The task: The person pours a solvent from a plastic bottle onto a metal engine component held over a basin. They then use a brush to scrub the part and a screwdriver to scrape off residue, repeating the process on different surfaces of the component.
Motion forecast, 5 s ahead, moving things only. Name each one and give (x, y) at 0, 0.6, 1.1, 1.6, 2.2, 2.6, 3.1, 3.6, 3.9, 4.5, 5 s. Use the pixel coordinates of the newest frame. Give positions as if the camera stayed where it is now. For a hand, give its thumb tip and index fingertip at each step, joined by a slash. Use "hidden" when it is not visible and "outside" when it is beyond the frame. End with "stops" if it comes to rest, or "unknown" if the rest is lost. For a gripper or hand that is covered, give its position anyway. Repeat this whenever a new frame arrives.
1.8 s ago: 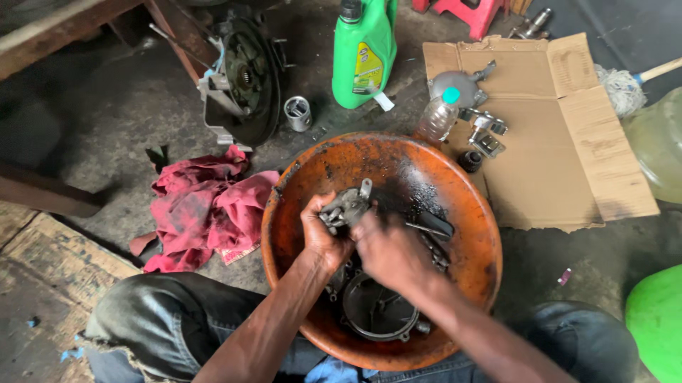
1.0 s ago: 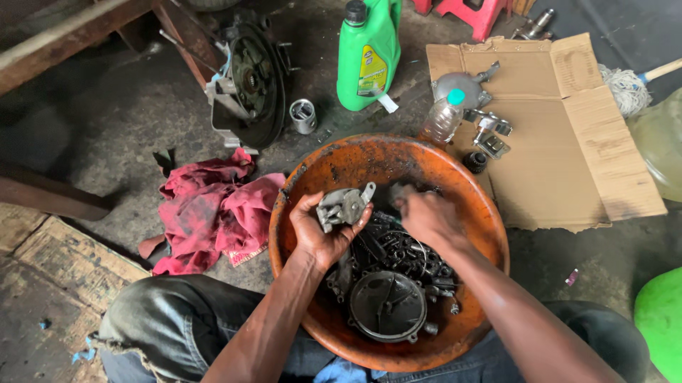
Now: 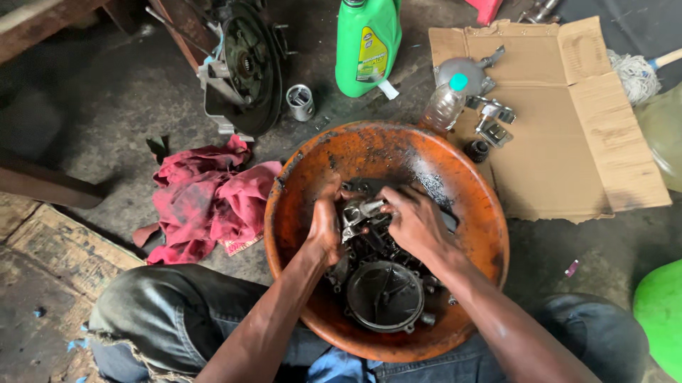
grey metal engine component: (359, 217) (352, 225) (352, 223) (354, 213) (352, 228) (356, 238) (355, 237) (346, 216) (343, 214) (347, 215) (350, 216)
small scrubbing brush: (373, 206) (370, 201) (367, 196) (387, 196) (366, 214) (360, 231) (361, 223) (388, 188) (394, 181) hidden hidden
left hand: (334, 178)/(359, 197) (310, 173)/(359, 197) (325, 173)/(361, 198) (343, 195)/(362, 184) (323, 170)/(366, 199) (330, 173)/(370, 199) (332, 174)/(372, 194) (345, 186)/(357, 193) (338, 183)/(353, 192) (345, 192)/(348, 200) (345, 188)/(349, 191)
right hand: (392, 220)/(373, 208) (389, 230)/(367, 203) (394, 206)/(384, 202) (403, 209)/(396, 191) (373, 219)/(364, 206) (383, 219)/(365, 214) (383, 215)/(359, 209) (403, 192)/(388, 179) (401, 190)/(392, 177) (358, 240)/(359, 231) (358, 227)/(362, 224)

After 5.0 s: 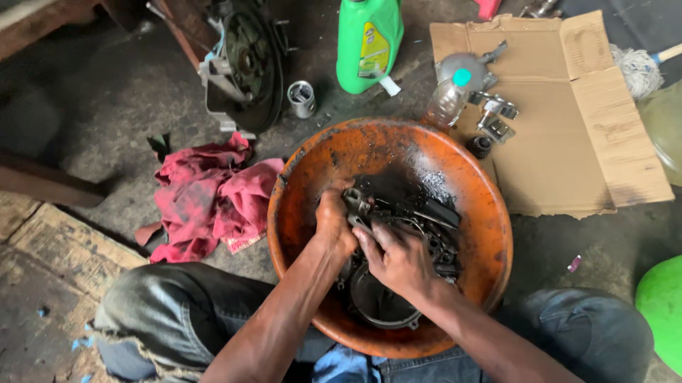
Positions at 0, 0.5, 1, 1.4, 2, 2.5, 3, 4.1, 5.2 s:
grey metal engine component: (357, 207) (355, 208) (358, 209) (348, 196) (354, 195) (352, 208) (351, 204) (349, 204) (358, 205)
small scrubbing brush: hidden (406, 165) (369, 190) (379, 206) (384, 213) (381, 198) (402, 190) (371, 211) hidden
left hand: (352, 180)/(356, 182) (356, 177)/(358, 184) (353, 172)/(362, 183) (353, 184)/(338, 183) (359, 186)/(347, 182) (351, 182)/(348, 180) (348, 178)/(362, 176) (346, 182)/(349, 172) (358, 184)/(369, 184)
right hand: (366, 218)/(370, 215) (404, 173)/(410, 166) (393, 200)/(383, 183) (368, 216)/(374, 210) (375, 225)/(385, 214) (394, 205)/(399, 199) (412, 205)/(413, 196) (368, 224)/(377, 215) (369, 236)/(367, 219)

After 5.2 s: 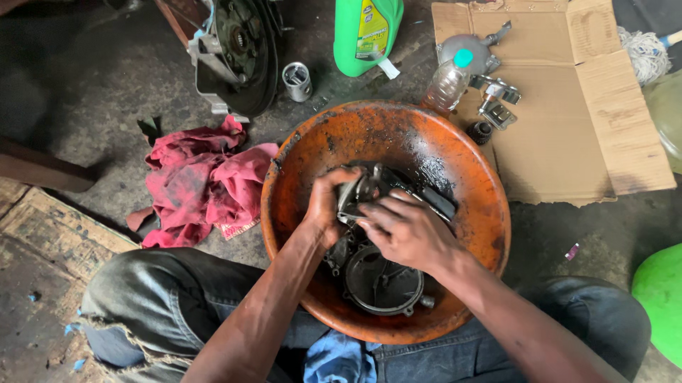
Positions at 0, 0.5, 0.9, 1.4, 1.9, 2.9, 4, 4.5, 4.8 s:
small scrubbing brush: hidden (372, 191) (420, 178) (409, 170) hidden hidden (388, 214) stops
left hand: (355, 175)/(366, 174) (352, 174)/(375, 181) (339, 171)/(370, 165) (345, 169)/(356, 163) (343, 178)/(355, 173) (353, 167)/(364, 168) (333, 172)/(360, 171) (332, 183)/(368, 175) (334, 164)/(357, 167)
right hand: (365, 226)/(364, 210) (384, 198)/(387, 183) (422, 182)/(425, 170) (414, 174)/(411, 161) (368, 212)/(369, 204) (341, 226)/(377, 156) (406, 183)/(413, 163) (424, 215)/(417, 206) (422, 207)/(424, 204)

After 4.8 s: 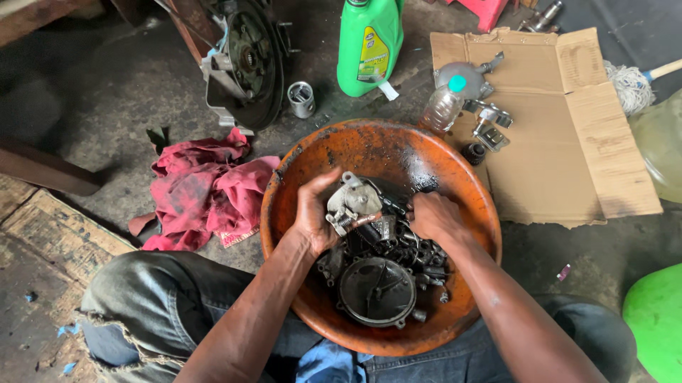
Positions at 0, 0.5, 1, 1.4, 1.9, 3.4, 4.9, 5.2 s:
grey metal engine component: (353, 202) (351, 194) (360, 192) (366, 199) (360, 191) (358, 186) (375, 205) (376, 214)
green-handled screwdriver: (401, 209) (438, 159) (432, 184) (426, 189) (407, 242) (446, 209) (446, 173) (440, 208)
left hand: (335, 175)/(357, 178) (340, 187)/(357, 183) (357, 184)/(362, 172) (372, 206)/(372, 178) (361, 206)/(356, 167) (360, 210)/(357, 168) (375, 208)/(372, 177) (377, 205)/(380, 199)
right hand: (419, 221)/(420, 217) (427, 179)/(421, 171) (402, 183)/(404, 180) (405, 195)/(401, 193) (386, 212)/(382, 205) (396, 199)/(404, 209) (407, 201)/(416, 199) (404, 210)/(404, 220)

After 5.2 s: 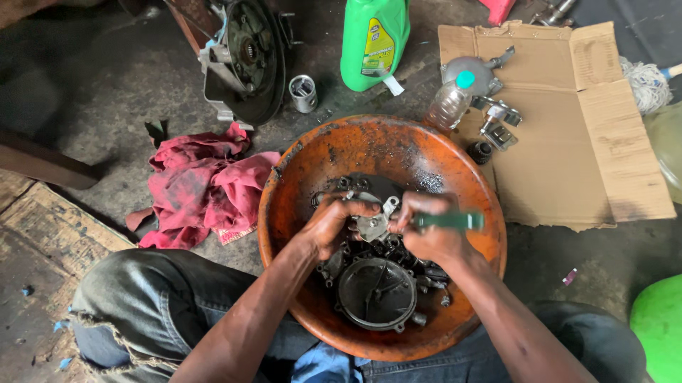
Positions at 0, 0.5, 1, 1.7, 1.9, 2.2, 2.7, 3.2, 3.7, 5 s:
grey metal engine component: (372, 218) (371, 213) (340, 212) (330, 215) (328, 213) (329, 212) (337, 206) (340, 205) (338, 223) (347, 209)
small scrubbing brush: (380, 229) (380, 229) (380, 229) (380, 229) (380, 229) (378, 230) (397, 171) (394, 191) hidden (382, 182)
green-handled screwdriver: (434, 220) (426, 247) (457, 170) (358, 168) (343, 197) stops
left hand: (373, 210)/(376, 203) (369, 201)/(377, 208) (336, 192)/(355, 195) (325, 185)/(350, 197) (324, 184)/(348, 197) (325, 184)/(351, 197) (329, 182)/(352, 193) (331, 184)/(350, 195) (338, 191)/(353, 199) (340, 194)/(358, 193)
right hand: (401, 215)/(401, 225) (396, 224)/(400, 227) (423, 186)/(424, 180) (400, 208)/(391, 189) (407, 222)/(398, 201) (379, 250)/(394, 226) (398, 181)/(405, 165) (412, 207)/(394, 186) (370, 224)/(345, 214) (371, 185)/(361, 174)

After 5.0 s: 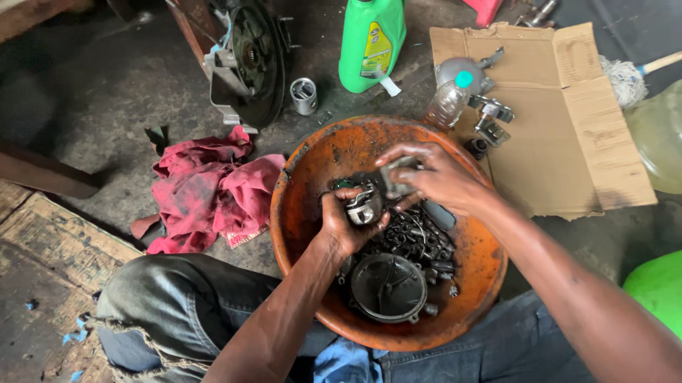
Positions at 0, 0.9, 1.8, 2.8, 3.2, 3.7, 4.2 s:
small scrubbing brush: (399, 177) (370, 178) hidden (369, 176) (369, 183) (364, 181) (394, 170)
right hand: (391, 179)/(380, 169) (364, 199)/(355, 183) (419, 203)/(403, 192) (360, 200)/(353, 185) (364, 205)/(355, 191) (357, 200)/(355, 189) (405, 180)/(388, 166)

